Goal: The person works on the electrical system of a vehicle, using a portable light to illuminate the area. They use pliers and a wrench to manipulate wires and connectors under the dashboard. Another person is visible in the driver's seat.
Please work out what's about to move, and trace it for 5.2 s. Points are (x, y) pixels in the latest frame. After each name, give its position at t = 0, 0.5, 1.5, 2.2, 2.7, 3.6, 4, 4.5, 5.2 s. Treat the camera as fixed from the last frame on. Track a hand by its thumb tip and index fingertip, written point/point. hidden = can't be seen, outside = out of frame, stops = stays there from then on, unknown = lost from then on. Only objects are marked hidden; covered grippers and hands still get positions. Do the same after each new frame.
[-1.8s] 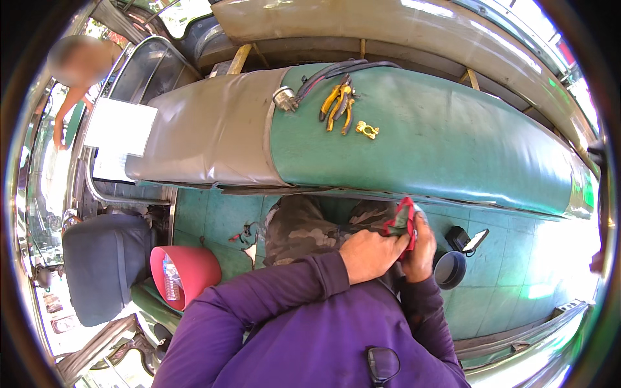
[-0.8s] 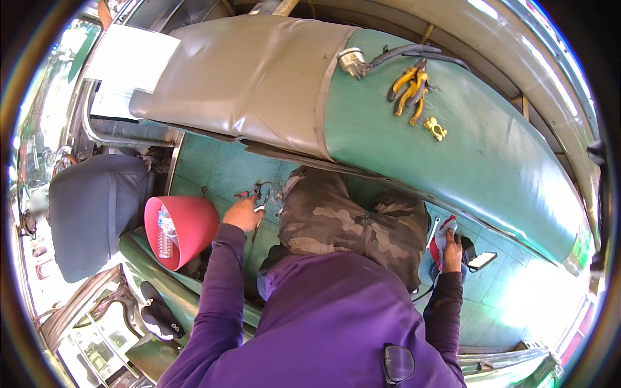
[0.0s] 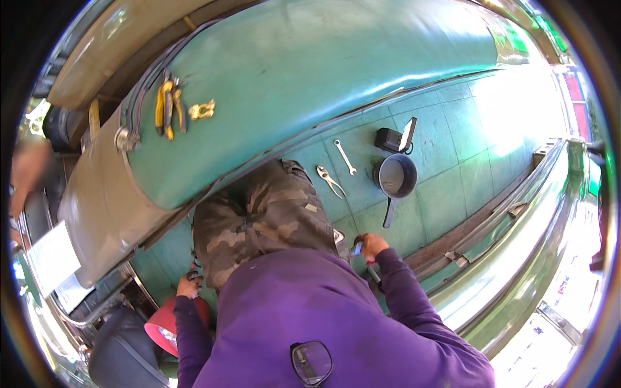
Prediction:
red and blue rag: (358, 249) (346, 201) hidden (346, 192) stops
brass battery terminal clamp: (202, 111) (202, 111) hidden (208, 113) (186, 32) (147, 17) hidden hidden (256, 212)
small metal shim: hidden hidden (177, 119) (131, 164) hidden hidden hidden hidden hidden
dark-framed eyeglasses: (311, 363) (311, 363) (311, 363) (311, 363) (311, 363) (311, 363) (311, 363) (269, 295) (229, 213)
left hand: (200, 277)/(197, 273) (202, 266)/(199, 263) (170, 125)/(179, 124) (125, 166)/(133, 165) (119, 94)/(117, 95) (132, 97)/(129, 99) (106, 116)/(103, 110) (135, 254)/(119, 241) (203, 257)/(189, 246)
right hand: (361, 248)/(357, 240) (348, 207)/(355, 188) (191, 123)/(186, 117) (217, 121)/(214, 105) (177, 27)/(182, 32) (129, 42)/(134, 38) (69, 126)/(65, 163) outside (231, 244)/(219, 188)

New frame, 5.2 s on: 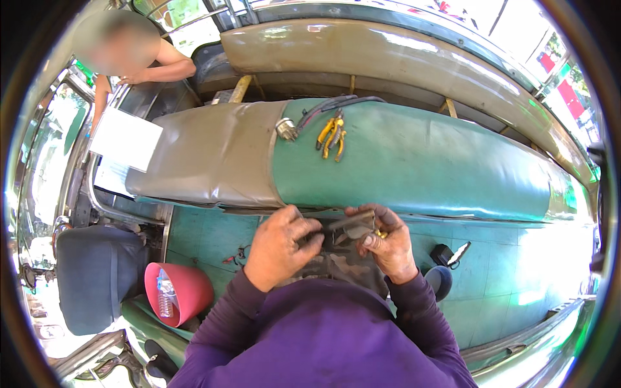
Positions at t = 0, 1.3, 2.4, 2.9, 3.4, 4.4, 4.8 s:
brass battery terminal clamp: (379, 234) hidden hidden (376, 95) (315, 95) (311, 93) (311, 91)
small metal shim: hidden hidden hidden hidden (284, 103) (295, 113) (294, 113)
left hand: (320, 240)/(315, 227) (260, 254)/(251, 233) (103, 342)/(50, 288) (242, 98)/(246, 86) (283, 103)/(285, 102) (292, 114)/(292, 111) (294, 115)/(290, 111)
right hand: (362, 240)/(361, 208) (367, 207)/(369, 203) (576, 298)/(580, 221) (384, 83)/(378, 80) (314, 96)/(313, 96) (311, 93)/(310, 91) (310, 92)/(310, 90)

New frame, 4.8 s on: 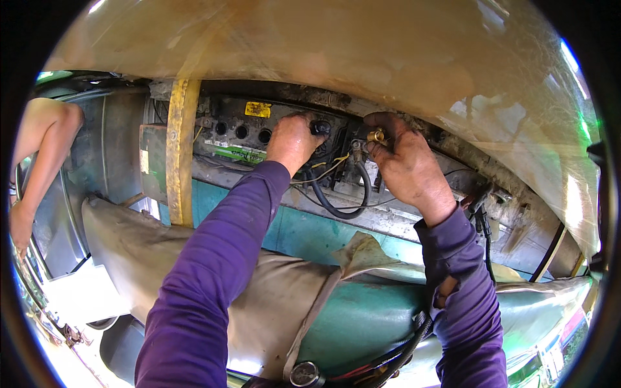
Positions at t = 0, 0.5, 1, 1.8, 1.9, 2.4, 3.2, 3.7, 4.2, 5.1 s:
small metal shim: (321, 128) (322, 130) (323, 127) (320, 128) (317, 128) (306, 128) (319, 124) stops
left hand: (322, 136)/(314, 119) (321, 140)/(316, 113) (322, 141)/(317, 109) (316, 137)/(314, 123) (313, 137)/(312, 122) (314, 136)/(312, 126) (317, 124)/(314, 126) (320, 125)/(319, 122) (314, 139)/(323, 122) (317, 134)/(317, 114)

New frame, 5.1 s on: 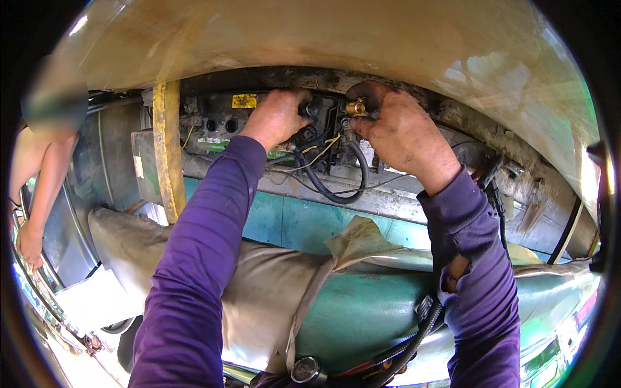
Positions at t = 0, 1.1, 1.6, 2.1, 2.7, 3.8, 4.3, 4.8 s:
brass battery terminal clamp: (356, 108) (453, 172) (433, 364) (427, 380) outside stops
yellow-handled combination pliers: hidden (381, 371) (381, 371) (369, 384) outside outside (365, 386) (368, 360)
small metal shim: (309, 110) (278, 375) outside outside outside outside outside (358, 364)
left hand: (307, 119)/(305, 98) (270, 387)/(279, 363) outside outside outside outside outside/(351, 387) (354, 367)/(358, 361)
right hand: (354, 119)/(358, 98) (450, 217)/(449, 170) (425, 365)/(440, 360) (402, 375)/(409, 363) outside outside (366, 382)/(374, 375) (371, 358)/(379, 354)

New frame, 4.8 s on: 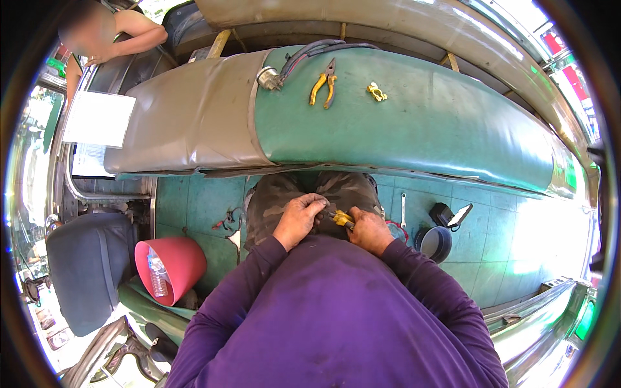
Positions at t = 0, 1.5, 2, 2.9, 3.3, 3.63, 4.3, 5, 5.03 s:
brass battery terminal clamp: (376, 92) (375, 78) (324, 34) (277, 50) stops
yellow-handled combination pliers: (342, 218) hidden (414, 103) stops
small metal shim: (327, 205) (356, 105) (335, 59) hidden hidden hidden hidden hidden hidden
left hand: (321, 201)/(326, 204) (328, 118)/(340, 102) (329, 50)/(331, 57) (279, 59)/(279, 58) (277, 67)/(280, 65) stops
right hand: (347, 228)/(354, 220) (388, 106)/(391, 99) (343, 79)/(345, 61) (331, 33)/(332, 31) (287, 51)/(287, 52) (285, 59)/(284, 56) (285, 61)/(285, 58) stops

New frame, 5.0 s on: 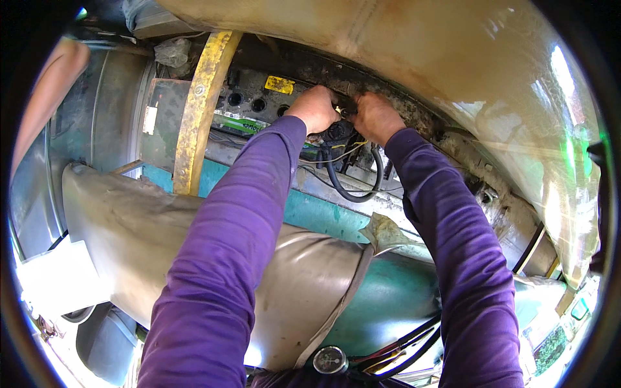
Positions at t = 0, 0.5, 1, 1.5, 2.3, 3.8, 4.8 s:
yellow-handled combination pliers: (446, 356) (446, 356) (450, 355) (443, 356) (372, 128) (360, 137) (367, 120)
left hand: (337, 120)/(334, 106) (332, 119)/(335, 103) (340, 107)/(338, 102) (340, 107)/(339, 101) (345, 109)/(346, 105) (342, 117)/(345, 106) (342, 113)/(341, 106)
right hand: (356, 117)/(355, 111) (403, 151)/(408, 124) (465, 343)/(471, 335) (434, 356)/(456, 346) (367, 140)/(374, 144) (354, 153)/(372, 143) (344, 152)/(366, 132)

